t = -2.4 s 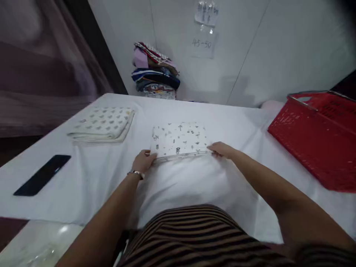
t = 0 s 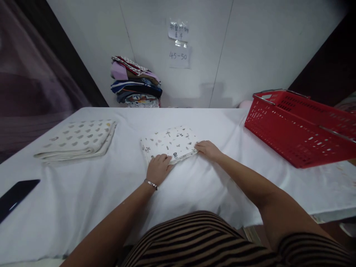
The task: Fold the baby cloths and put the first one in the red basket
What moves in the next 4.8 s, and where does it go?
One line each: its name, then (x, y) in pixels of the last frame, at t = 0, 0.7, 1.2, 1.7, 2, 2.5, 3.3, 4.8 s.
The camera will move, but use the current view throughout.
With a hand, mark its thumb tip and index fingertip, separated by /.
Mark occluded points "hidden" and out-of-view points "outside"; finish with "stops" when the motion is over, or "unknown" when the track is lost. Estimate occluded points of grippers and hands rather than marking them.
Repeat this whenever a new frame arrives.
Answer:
left hand: (172, 164)/(172, 159) (171, 165)/(173, 158) (170, 164)/(172, 157) (164, 158)/(169, 152) (166, 165)/(172, 158) (165, 167)/(172, 159) (166, 159)/(161, 152) (149, 145)/(146, 155)
right hand: (198, 152)/(194, 149) (198, 152)/(194, 148) (199, 149)/(193, 146) (199, 147)/(193, 144) (199, 150)/(194, 146) (185, 149)/(182, 140) (174, 138)/(174, 131) (179, 137)/(181, 131)

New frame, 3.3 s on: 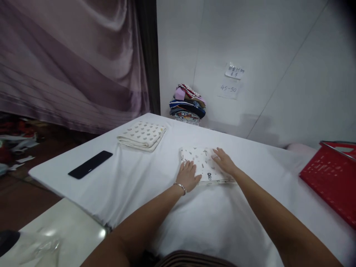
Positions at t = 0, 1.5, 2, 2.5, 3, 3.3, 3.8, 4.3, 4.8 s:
left hand: (200, 175)/(196, 166) (189, 156)/(184, 163) (185, 167)/(183, 171) (187, 156)/(185, 161) (187, 149)/(184, 155) (182, 150)/(182, 152) (184, 149)/(182, 155) (187, 160)/(184, 163) (184, 160)/(181, 155)
right hand: (213, 157)/(214, 151) (216, 158)/(218, 153) (216, 158)/(218, 153) (216, 158)/(218, 152) (216, 157)/(218, 153) (212, 152)/(214, 147) (213, 153)/(214, 149) (199, 164)/(199, 156) (200, 163)/(200, 156)

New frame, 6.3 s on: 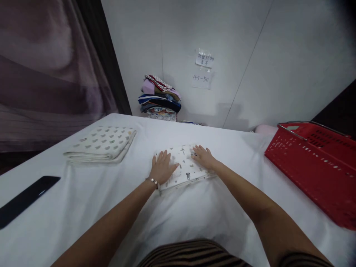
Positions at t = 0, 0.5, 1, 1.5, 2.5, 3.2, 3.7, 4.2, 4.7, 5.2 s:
folded white baby cloth with small prints: (184, 166) (184, 163) (185, 165) (196, 165) (203, 167) (203, 166) (201, 166) (200, 167) stops
left hand: (177, 165)/(170, 156) (176, 179)/(173, 169) (171, 192)/(170, 178) (186, 198)/(188, 187) (173, 164)/(170, 157) (172, 162)/(175, 159) (171, 158)/(175, 158) unknown
right hand: (192, 156)/(193, 149) (208, 156)/(207, 154) (209, 163)/(213, 170) (221, 156)/(224, 158) (186, 180)/(186, 167) (185, 187)/(184, 172) (179, 162)/(179, 164) (178, 162)/(178, 164) (176, 164)/(178, 166) (175, 166)/(176, 169)

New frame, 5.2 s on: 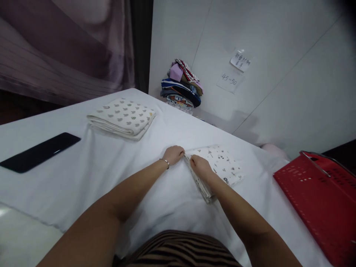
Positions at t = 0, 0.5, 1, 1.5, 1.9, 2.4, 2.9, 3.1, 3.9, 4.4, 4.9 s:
left hand: (183, 153)/(185, 154) (185, 155)/(188, 154) (185, 154)/(186, 154) (199, 169)/(199, 171) (201, 173)/(201, 176) (201, 175)/(201, 176) (201, 175)/(201, 177) (200, 175)/(200, 177) (200, 175)/(201, 177) (204, 189)/(209, 188) (213, 199)/(217, 194)
right hand: (192, 160)/(191, 163) (193, 166)/(194, 163) (202, 192)/(201, 176) (210, 186)/(206, 182) (206, 185)/(206, 186) (208, 187)/(207, 188) (209, 188)/(208, 191) (207, 190)/(207, 192) (212, 194)/(209, 190) (209, 198)/(206, 192) (245, 182)/(244, 180)

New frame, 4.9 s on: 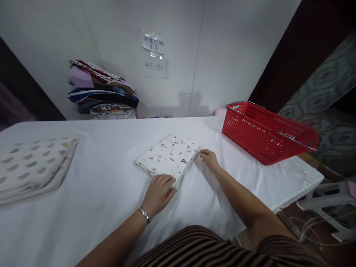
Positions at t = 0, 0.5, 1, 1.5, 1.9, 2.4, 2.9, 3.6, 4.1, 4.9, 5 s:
left hand: (174, 189)/(177, 182) (174, 186)/(177, 181) (178, 189)/(178, 178) (147, 188)/(154, 181) (155, 188)/(156, 181) (164, 179)/(165, 176) (166, 176)/(166, 175) (168, 178)/(169, 176) (168, 180)/(169, 176) (171, 180)/(170, 173) (171, 179)/(171, 173)
right hand: (200, 154)/(199, 153) (198, 143)/(200, 146) (197, 144)/(200, 147) (195, 158)/(198, 160) (197, 163)/(194, 161) (187, 169)/(183, 167) (187, 174)/(182, 169) (188, 171)/(184, 170) (189, 175)/(184, 170) stops

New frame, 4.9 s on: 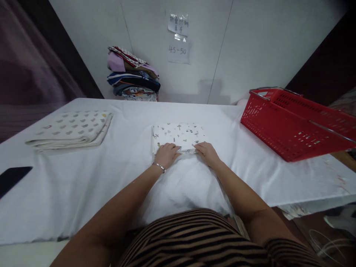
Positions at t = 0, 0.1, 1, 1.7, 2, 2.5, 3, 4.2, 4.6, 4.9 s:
left hand: (179, 154)/(180, 149) (180, 153)/(180, 149) (179, 152)/(179, 148) (172, 151)/(179, 146) (172, 151)/(179, 147) (170, 153)/(178, 148) (168, 154)/(178, 148) (153, 144)/(156, 143) stops
right hand: (197, 150)/(193, 148) (196, 153)/(193, 148) (197, 150)/(192, 147) (196, 149)/(192, 146) (195, 149)/(191, 146) (197, 149)/(193, 144) (183, 138)/(182, 133) (164, 132)/(163, 133) (153, 138)/(157, 141) (154, 140)/(157, 142)

